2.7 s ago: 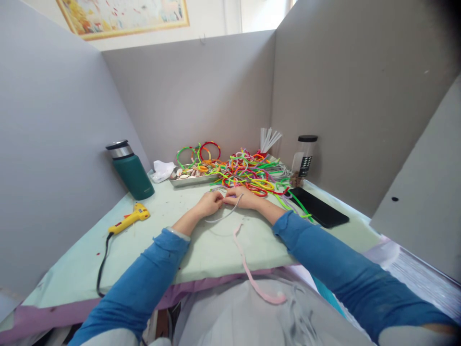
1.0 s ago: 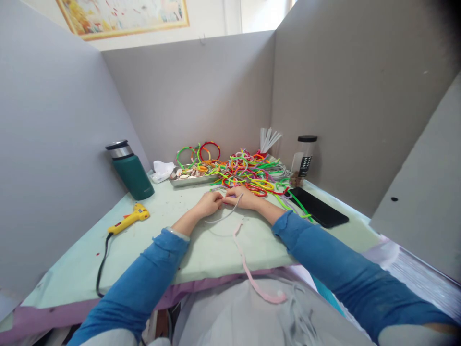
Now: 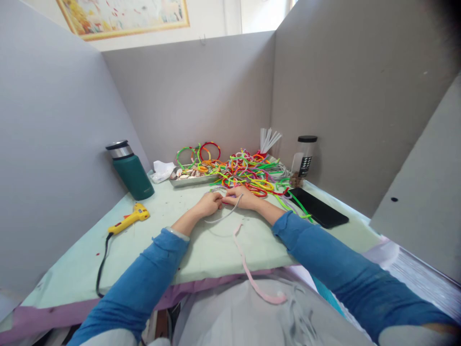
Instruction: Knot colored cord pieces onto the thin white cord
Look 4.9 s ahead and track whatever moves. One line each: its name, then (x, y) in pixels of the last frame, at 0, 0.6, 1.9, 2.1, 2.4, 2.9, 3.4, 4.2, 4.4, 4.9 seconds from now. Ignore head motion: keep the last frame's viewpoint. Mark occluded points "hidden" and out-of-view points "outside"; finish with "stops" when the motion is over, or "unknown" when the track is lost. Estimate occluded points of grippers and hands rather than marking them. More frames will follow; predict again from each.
thin white cord loop: (228, 215) (228, 219) (228, 224) (228, 224) (228, 227) (228, 231) (228, 234) (229, 231) stops

